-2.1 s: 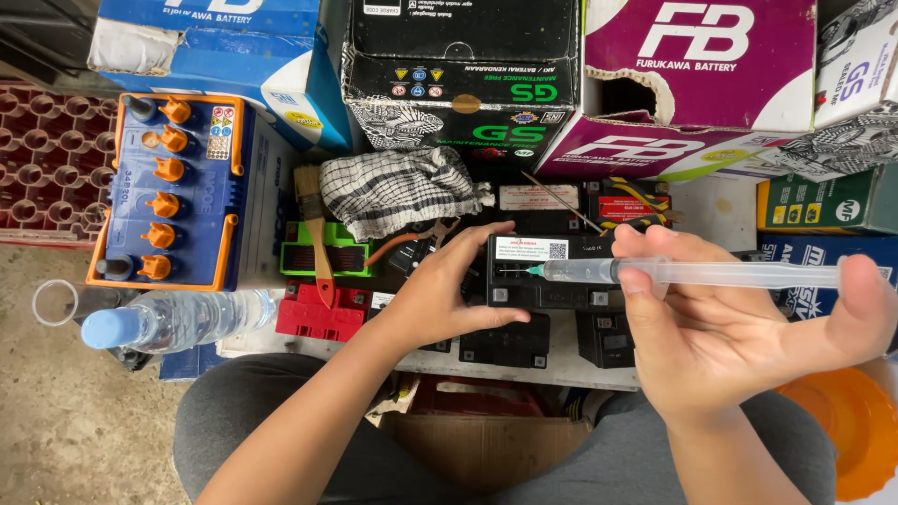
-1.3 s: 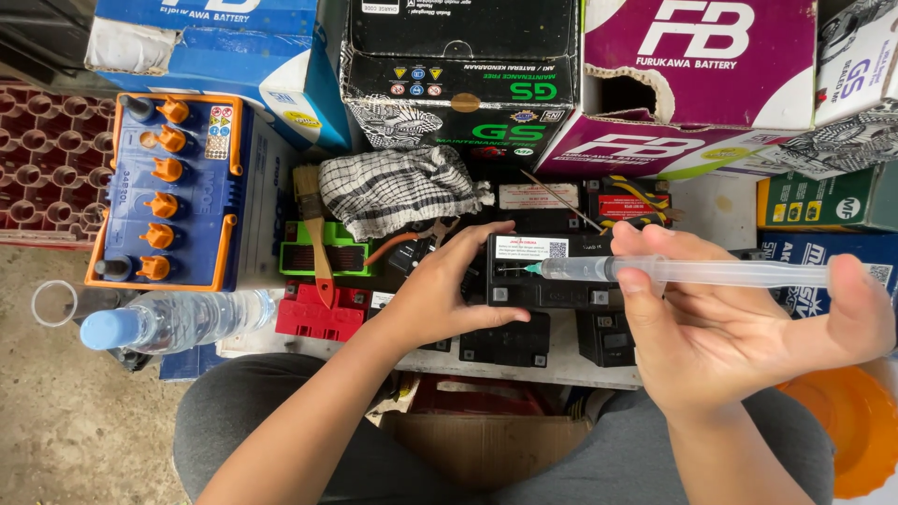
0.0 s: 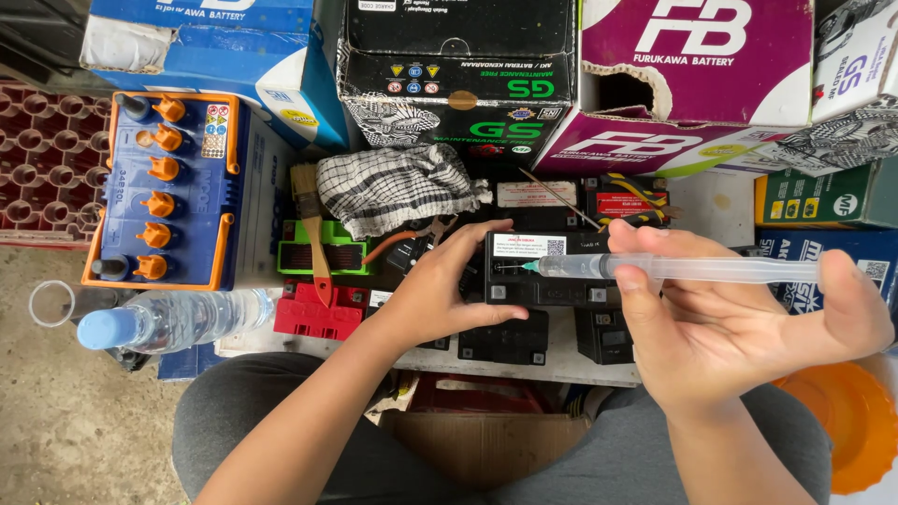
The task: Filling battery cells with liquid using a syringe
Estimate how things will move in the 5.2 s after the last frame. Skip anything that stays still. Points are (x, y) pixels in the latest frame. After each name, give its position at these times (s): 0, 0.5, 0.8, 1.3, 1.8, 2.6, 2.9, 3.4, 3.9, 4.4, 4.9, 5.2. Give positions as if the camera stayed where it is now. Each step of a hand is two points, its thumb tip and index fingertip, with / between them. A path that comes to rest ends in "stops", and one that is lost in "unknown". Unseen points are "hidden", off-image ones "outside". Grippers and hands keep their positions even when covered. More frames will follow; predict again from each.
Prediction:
clear plastic syringe with green needle hub: (676, 268) (722, 268) (728, 268) (710, 269) (705, 270) (702, 270) (700, 271) (697, 270) (695, 269) (694, 267) (694, 268) (733, 270)
right hand: (642, 256)/(809, 268) (698, 253)/(862, 278) (699, 250)/(858, 282) (669, 256)/(865, 264) (668, 255)/(864, 269) (669, 259)/(855, 272) (668, 259)/(852, 271) (665, 263)/(844, 274) (666, 259)/(839, 273) (669, 258)/(838, 266) (667, 257)/(840, 267) (716, 259)/(889, 284)

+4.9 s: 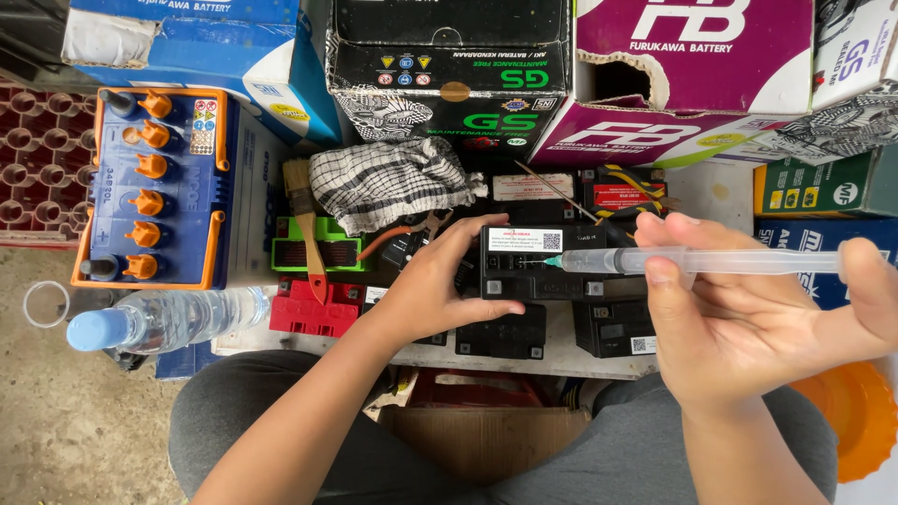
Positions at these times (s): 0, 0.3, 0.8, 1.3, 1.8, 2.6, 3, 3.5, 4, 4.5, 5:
clear plastic syringe with green needle hub: (692, 261) (731, 262) (730, 260) (721, 258) (715, 261) (711, 260) stops
right hand: (664, 250)/(841, 259) (715, 250)/(892, 275) (707, 246)/(865, 270) (698, 241)/(876, 243) (692, 244)/(868, 251) (693, 250)/(862, 254) (694, 249)/(858, 252) (691, 251)/(858, 252) (692, 252)/(853, 253) stops

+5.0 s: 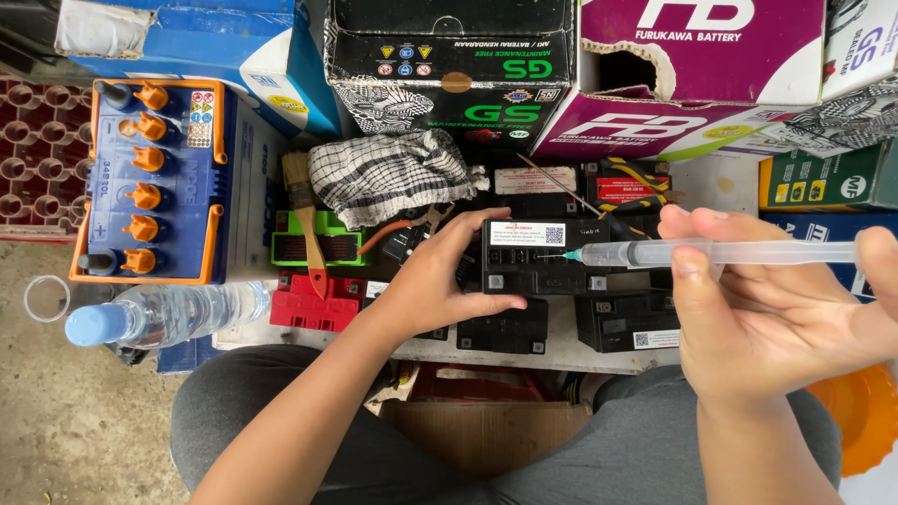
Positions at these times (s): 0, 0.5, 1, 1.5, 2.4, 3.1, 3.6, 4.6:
clear plastic syringe with green needle hub: (711, 252) (708, 252) (711, 247) (769, 244) (796, 249) (800, 240) (779, 242) (753, 244)
right hand: (699, 246)/(862, 249) (693, 244)/(857, 250) (699, 238)/(857, 229) (776, 226)/(793, 203) (812, 230)/(824, 219) (780, 227)/outside (762, 232)/outside (749, 237)/(895, 218)

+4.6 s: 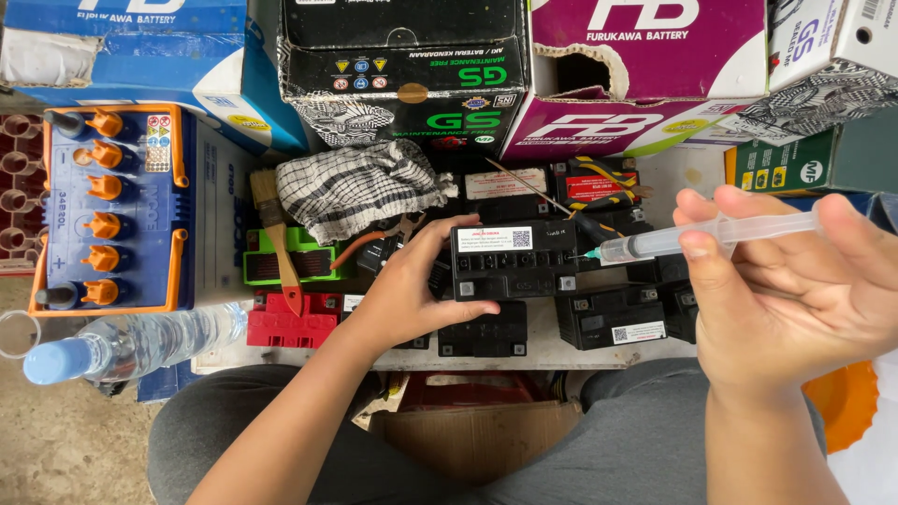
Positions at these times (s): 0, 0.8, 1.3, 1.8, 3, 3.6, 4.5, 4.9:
clear plastic syringe with green needle hub: (706, 236) (683, 236) (675, 233) (657, 235) (652, 239) (707, 230) (676, 189) (684, 184)
right hand: (703, 229)/(830, 204) (692, 225)/(800, 209) (687, 227)/(788, 214) (673, 225)/(754, 215) (684, 227)/(742, 220) (760, 217)/(856, 200) (759, 133)/(722, 114) (779, 140)/(728, 120)

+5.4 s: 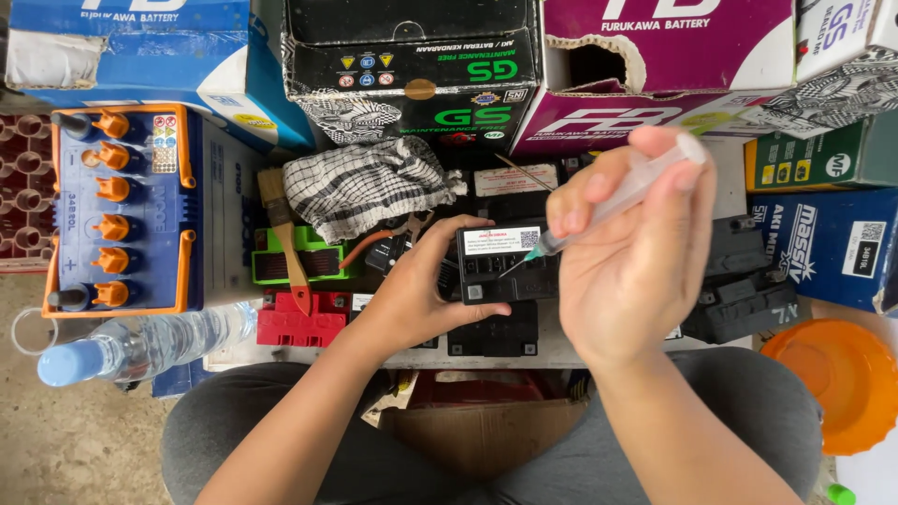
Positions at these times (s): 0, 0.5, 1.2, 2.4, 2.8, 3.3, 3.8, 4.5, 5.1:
clear plastic syringe with green needle hub: (615, 199) (561, 217) (533, 185) (519, 193) (524, 190) (533, 187) (523, 198) stops
right hand: (684, 174)/(637, 147) (620, 203)/(578, 187) (580, 150)/(535, 153) (563, 160)/(508, 181) (567, 153)/(511, 179) (591, 151)/(524, 170) (568, 171)/(511, 187) (576, 177)/(509, 195) (578, 171)/(509, 191)

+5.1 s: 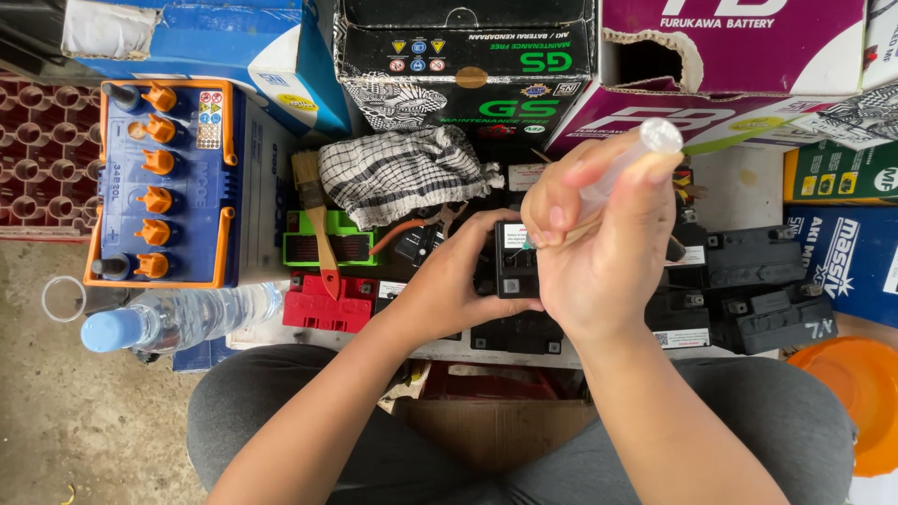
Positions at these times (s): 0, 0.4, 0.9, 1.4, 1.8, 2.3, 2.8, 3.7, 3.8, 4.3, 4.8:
clear plastic syringe with green needle hub: (596, 192) (586, 197) (589, 195) (642, 188) (671, 177) (622, 199) (637, 196) (679, 187) (669, 185) (649, 207) (653, 186)
left hand: (536, 311)/(517, 219) (537, 310)/(516, 218) (536, 311)/(514, 219) (537, 313)/(520, 216) (537, 312)/(520, 218) (536, 312)/(519, 218) (536, 311)/(519, 219) (535, 312)/(519, 217) (535, 312)/(519, 217) (536, 313)/(519, 217) (545, 227)/(592, 196)
right hand: (660, 167)/(575, 184) (651, 172)/(567, 198) (653, 171)/(569, 200) (734, 165)/(615, 193) (783, 148)/(652, 174) (698, 170)/(598, 203) (728, 160)/(612, 205) (800, 159)/(655, 190) (784, 152)/(646, 192) (754, 177)/(621, 220) (711, 166)/(636, 157)

